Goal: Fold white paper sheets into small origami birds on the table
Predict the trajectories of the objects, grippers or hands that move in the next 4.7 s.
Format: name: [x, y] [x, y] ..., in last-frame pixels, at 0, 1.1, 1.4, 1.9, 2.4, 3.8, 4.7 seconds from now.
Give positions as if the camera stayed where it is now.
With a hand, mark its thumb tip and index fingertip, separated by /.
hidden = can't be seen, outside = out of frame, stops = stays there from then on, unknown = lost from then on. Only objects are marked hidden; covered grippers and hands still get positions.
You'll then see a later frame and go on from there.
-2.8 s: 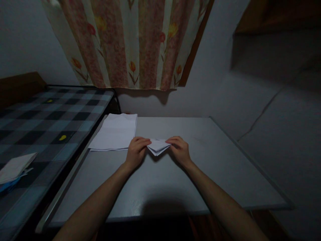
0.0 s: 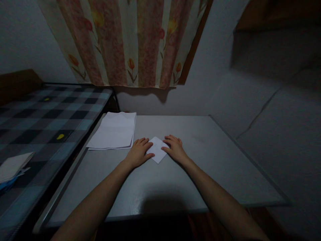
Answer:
small white folded origami piece: [157, 149] [157, 152] [158, 151] [157, 150] [155, 147] [157, 144] [158, 141]
left hand: [153, 155]/[153, 145] [149, 152]/[149, 152] [156, 158]/[152, 149] [156, 157]/[153, 145] [151, 142]/[148, 137] [158, 151]/[154, 138] [153, 146]/[153, 138]
right hand: [163, 147]/[162, 142] [162, 153]/[163, 151] [160, 155]/[159, 144] [160, 155]/[159, 145] [159, 146]/[160, 148] [158, 146]/[157, 140] [160, 144]/[159, 140]

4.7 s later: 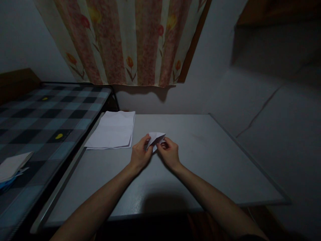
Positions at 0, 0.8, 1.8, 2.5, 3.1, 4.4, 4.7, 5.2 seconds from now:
small white folded origami piece: [156, 141] [153, 141] [153, 148] [154, 143] [155, 146] stops
left hand: [151, 145]/[151, 137] [146, 144]/[148, 139] [151, 144]/[148, 144] [152, 151]/[151, 140] [150, 145]/[149, 142] [151, 150]/[151, 150] [149, 149]/[150, 148] [149, 149]/[151, 139]
right hand: [158, 143]/[156, 139] [162, 142]/[159, 140] [155, 148]/[157, 139] [161, 146]/[159, 141] [159, 144]/[162, 141] [161, 148]/[157, 147] [160, 147]/[157, 145] [161, 147]/[158, 143]

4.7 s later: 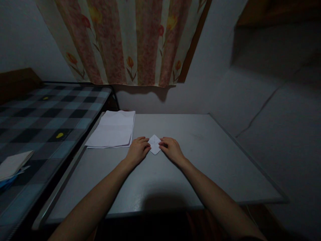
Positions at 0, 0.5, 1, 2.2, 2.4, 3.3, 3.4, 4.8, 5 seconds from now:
left hand: [150, 148]/[150, 147] [149, 148]/[152, 138] [148, 150]/[152, 149] [155, 153]/[154, 146] [152, 148]/[153, 139] [156, 148]/[151, 143] [154, 147]/[152, 143] [153, 146]/[150, 149] [154, 146]/[152, 139]
right hand: [160, 147]/[158, 144] [161, 146]/[159, 142] [163, 148]/[159, 149] [158, 151]/[156, 144] [156, 150]/[156, 148] [152, 153]/[150, 139] [154, 149]/[151, 140] [156, 147]/[157, 144] [156, 147]/[155, 140]

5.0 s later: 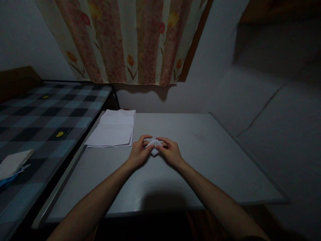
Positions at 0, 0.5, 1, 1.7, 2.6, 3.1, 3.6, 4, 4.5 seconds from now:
small white folded origami piece: [154, 146] [155, 141] [155, 141] [155, 141] [155, 145] [154, 146] [156, 140] [155, 137] [154, 141]
left hand: [154, 145]/[152, 138] [152, 146]/[154, 144] [154, 147]/[154, 144] [153, 144]/[150, 142] [154, 146]/[154, 146] [156, 148]/[154, 149] [148, 140]/[146, 140] [139, 137]/[137, 138] [146, 142]/[144, 142]
right hand: [156, 146]/[155, 139] [159, 146]/[157, 145] [159, 146]/[158, 144] [157, 144]/[158, 138] [157, 145]/[155, 145] [156, 147]/[155, 149] [168, 137]/[167, 137] [171, 136]/[171, 137] [167, 140]/[165, 141]

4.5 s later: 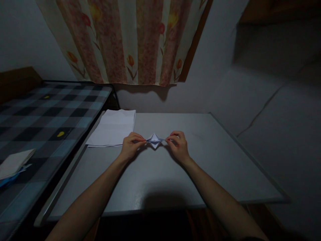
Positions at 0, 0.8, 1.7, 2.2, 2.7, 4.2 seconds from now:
small white folded origami piece: [154, 141] [188, 126] [192, 129] stops
white paper sheet: [113, 127] [113, 127] [113, 127] [113, 128] [142, 129] [158, 154]
left hand: [147, 141]/[145, 142] [139, 135]/[138, 136] [132, 144]/[127, 135] [121, 136]/[121, 137] [152, 147]/[154, 143] [141, 185]/[148, 154]
right hand: [167, 140]/[166, 140] [198, 128]/[198, 130] [202, 128]/[203, 127] [201, 128]/[202, 127] [193, 128]/[193, 126] [180, 158]/[174, 146]

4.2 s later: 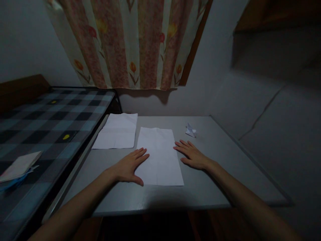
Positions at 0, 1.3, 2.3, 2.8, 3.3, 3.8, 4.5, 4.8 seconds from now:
white paper sheet: [159, 155] [156, 156] [159, 151] [158, 142] [157, 141] [159, 143] [157, 141] [155, 142]
left hand: [142, 185]/[149, 155] [137, 187]/[145, 156] [139, 161]/[142, 146] [144, 147]/[145, 138] [159, 154]/[157, 137] [154, 152]/[153, 140] [153, 168]/[155, 148] [148, 156]/[152, 149]
right hand: [180, 159]/[174, 148] [182, 158]/[172, 147] [176, 152]/[172, 151] [171, 147]/[178, 139] [158, 155]/[157, 135] [170, 157]/[169, 138] [162, 159]/[161, 158] [156, 159]/[156, 161]

